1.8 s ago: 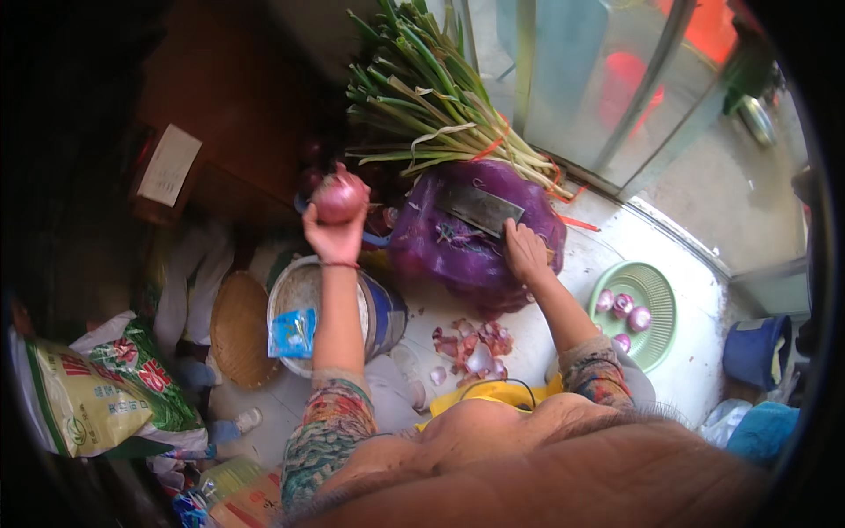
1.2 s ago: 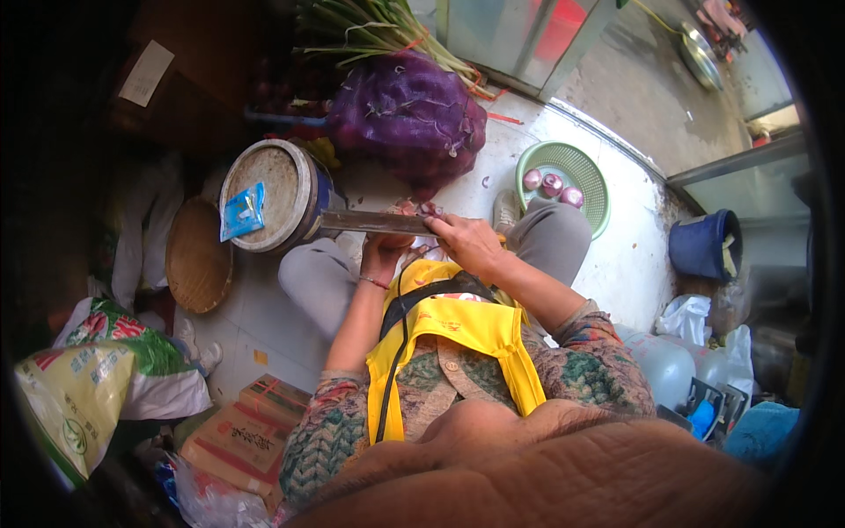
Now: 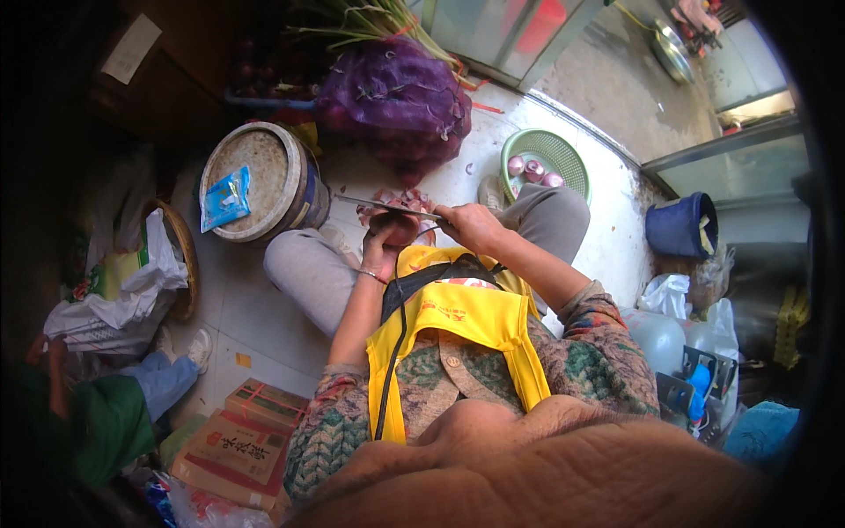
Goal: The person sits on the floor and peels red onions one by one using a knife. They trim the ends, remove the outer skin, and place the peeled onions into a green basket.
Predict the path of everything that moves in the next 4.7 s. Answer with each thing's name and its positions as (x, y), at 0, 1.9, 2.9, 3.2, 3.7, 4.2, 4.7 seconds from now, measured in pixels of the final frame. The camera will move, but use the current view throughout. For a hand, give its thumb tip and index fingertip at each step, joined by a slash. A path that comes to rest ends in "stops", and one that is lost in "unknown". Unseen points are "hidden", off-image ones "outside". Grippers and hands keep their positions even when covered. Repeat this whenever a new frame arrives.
red onion: (396, 228) (382, 230) (373, 226) (378, 226) (378, 223) (399, 222) (394, 213)
cleaver with wooden handle: (401, 210) (382, 216) (373, 213) (377, 211) (373, 208) (390, 198) (407, 166)
left hand: (395, 224)/(394, 206) (388, 218)/(393, 211) (380, 215)/(376, 206) (378, 209)/(384, 209) (384, 206)/(387, 201) (396, 213)/(405, 204) (390, 215)/(396, 198)
right hand: (442, 226)/(439, 215) (420, 226)/(412, 212) (407, 224)/(395, 207) (408, 223)/(400, 207) (404, 221)/(399, 201) (420, 206)/(421, 202) (425, 194)/(430, 189)

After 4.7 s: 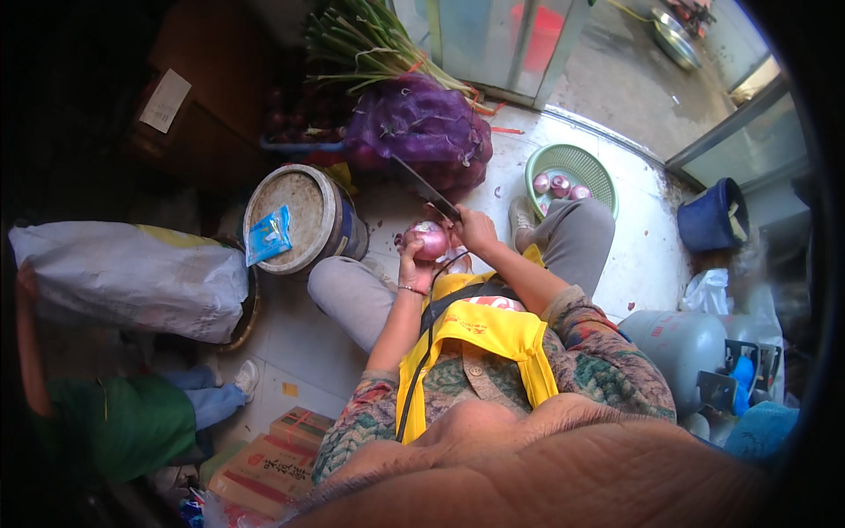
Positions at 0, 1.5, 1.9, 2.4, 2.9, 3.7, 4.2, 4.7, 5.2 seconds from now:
red onion: (425, 240) (415, 252) (418, 255) (405, 255) (413, 253) (422, 255) (422, 251) (417, 233) (431, 230)
cleaver with wooden handle: (433, 195) (422, 227) (423, 239) (415, 239) (418, 233) (418, 231) (412, 226) (417, 113) (415, 116)
left hand: (421, 242)/(426, 226) (396, 242)/(409, 229) (411, 244)/(416, 234) (410, 241)/(413, 240) (420, 246)/(414, 235) (414, 242)/(423, 232) (427, 241)/(421, 237) (392, 235)/(406, 223) (410, 222)/(420, 213)
right hand: (452, 220)/(457, 215) (464, 242)/(462, 234) (464, 253)/(459, 247) (454, 255)/(447, 242) (447, 255)/(449, 245) (445, 250)/(441, 234) (447, 237)/(443, 228) (438, 134)/(428, 118) (444, 213)/(433, 205)

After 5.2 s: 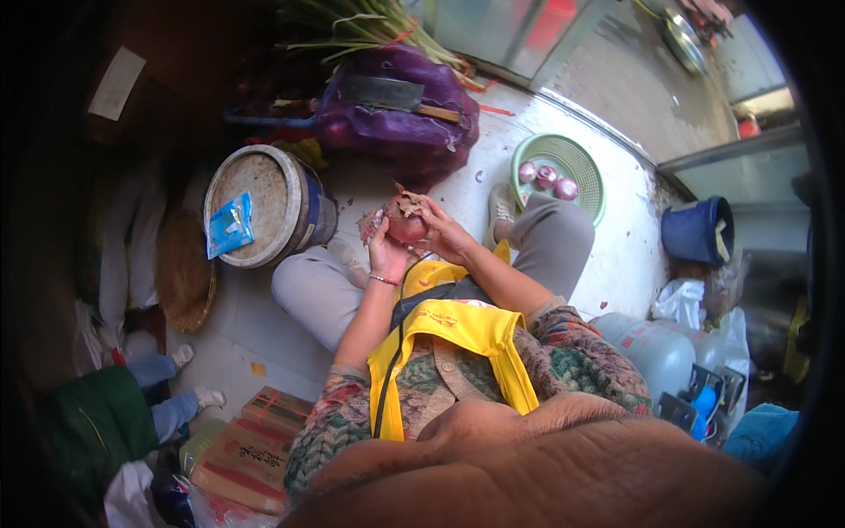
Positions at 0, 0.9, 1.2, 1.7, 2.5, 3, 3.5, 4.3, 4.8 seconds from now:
red onion: (407, 226) (419, 236) (434, 218) (441, 223) (450, 215) (444, 215) (441, 226) (437, 234) (441, 217)
left hand: (384, 217)/(396, 204) (393, 208)/(390, 206) (389, 220)/(380, 206) (414, 221)/(413, 208) (421, 214)/(408, 194) (408, 225)/(404, 216) (423, 227)/(416, 217) (418, 231)/(415, 230) (409, 238)/(401, 242)
right hand: (423, 211)/(411, 198) (433, 251)/(427, 212) (448, 227)/(436, 191) (459, 221)/(438, 207) (459, 222)/(455, 195) (453, 227)/(454, 196) (439, 246)/(448, 204) (434, 253)/(446, 214) (449, 232)/(454, 199)

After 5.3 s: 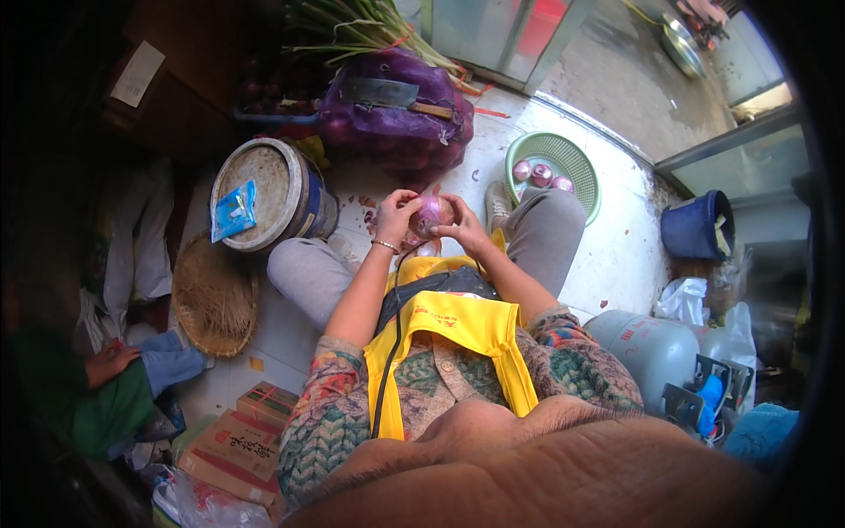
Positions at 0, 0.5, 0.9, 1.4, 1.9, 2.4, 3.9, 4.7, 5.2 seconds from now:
red onion: (430, 215) (428, 216) (427, 217) (430, 217) (430, 217) (429, 208) (414, 209) (430, 217) (429, 221)
left hand: (418, 200)/(415, 197) (413, 210)/(408, 205) (407, 219)/(403, 212) (413, 222)/(405, 212) (411, 223)/(408, 218) (406, 228)/(398, 225) (422, 226)/(397, 196) (417, 223)/(406, 211) (411, 222)/(407, 221)
right hand: (432, 231)/(438, 196) (431, 233)/(437, 198) (428, 235)/(435, 199) (430, 233)/(438, 198) (426, 234)/(439, 198) (436, 217)/(445, 195) (444, 202)/(431, 195) (443, 211)/(432, 197) (435, 221)/(434, 198)

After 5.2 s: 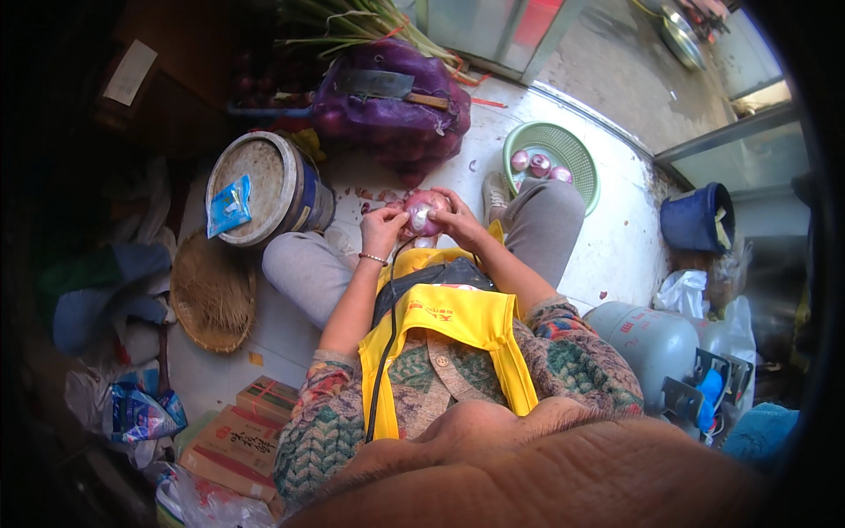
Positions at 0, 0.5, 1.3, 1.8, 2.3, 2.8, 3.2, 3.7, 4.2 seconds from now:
left hand: (407, 214)/(402, 213) (408, 215)/(403, 217) (411, 206)/(412, 215) (407, 211)/(413, 216) (407, 213)/(410, 219) (400, 217)/(395, 218) (382, 201)/(374, 194) (408, 212)/(401, 199) (401, 205)/(400, 202)
right hand: (431, 213)/(430, 189) (428, 219)/(435, 188) (436, 207)/(440, 181) (433, 208)/(440, 180) (430, 212)/(438, 181) (442, 198)/(432, 185) (448, 192)/(422, 195) (444, 192)/(418, 202) (434, 200)/(416, 201)

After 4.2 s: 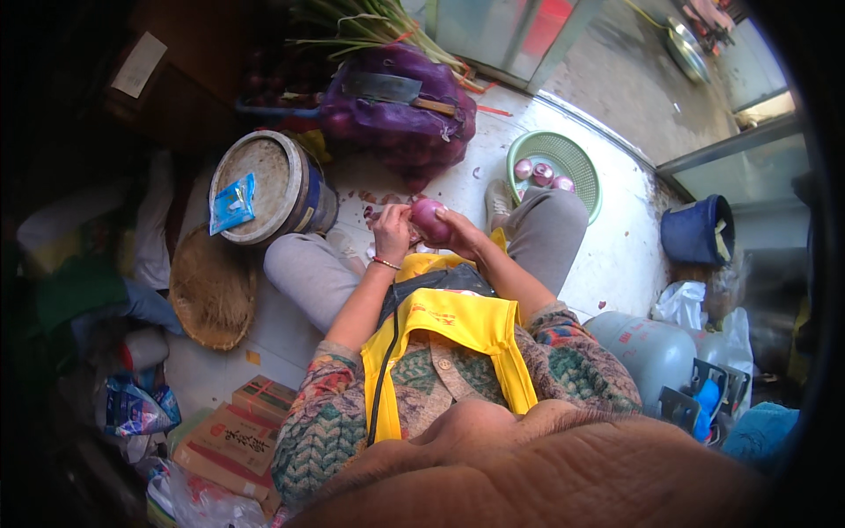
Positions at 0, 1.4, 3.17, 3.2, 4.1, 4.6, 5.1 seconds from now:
red onion: (430, 220) (446, 205) (428, 215) (428, 214) (436, 217) stops
left hand: (407, 209)/(406, 206) (411, 202)/(400, 187) (388, 210)/(383, 204) (390, 209)/(385, 202) (424, 223)/(420, 211) (425, 223)/(422, 216) (421, 224)/(419, 219)
right hand: (441, 206)/(422, 206) (466, 192)/(434, 198) (435, 220)/(427, 199) (436, 217)/(426, 198) (453, 198)/(425, 204) (446, 202)/(427, 209) (445, 203)/(427, 209)

